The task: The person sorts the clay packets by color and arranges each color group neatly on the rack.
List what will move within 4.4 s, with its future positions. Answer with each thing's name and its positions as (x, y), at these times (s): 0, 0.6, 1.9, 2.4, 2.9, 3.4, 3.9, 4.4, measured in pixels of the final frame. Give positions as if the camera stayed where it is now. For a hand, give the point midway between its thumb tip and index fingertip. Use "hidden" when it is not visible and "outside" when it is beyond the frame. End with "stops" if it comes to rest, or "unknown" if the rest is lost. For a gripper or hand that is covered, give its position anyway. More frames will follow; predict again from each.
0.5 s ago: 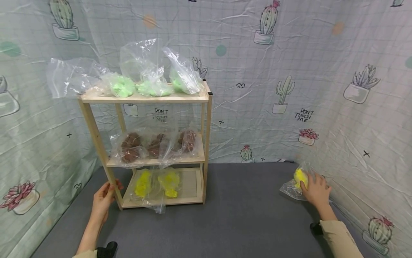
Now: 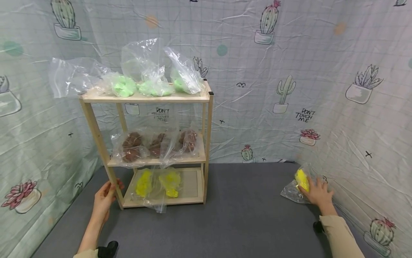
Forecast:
yellow clay in clear plastic bag: (301, 182) (300, 183) (293, 184) (285, 185) (274, 191) (258, 196) (241, 201) (216, 203)
right hand: (303, 182) (299, 186) (293, 188) (285, 190) (276, 195) (259, 200) (243, 205) (216, 208)

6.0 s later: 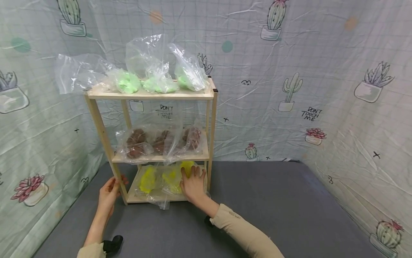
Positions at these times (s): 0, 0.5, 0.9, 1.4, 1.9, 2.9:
right hand: (180, 173) (182, 172) (182, 173) (183, 175) (181, 177) (198, 198)

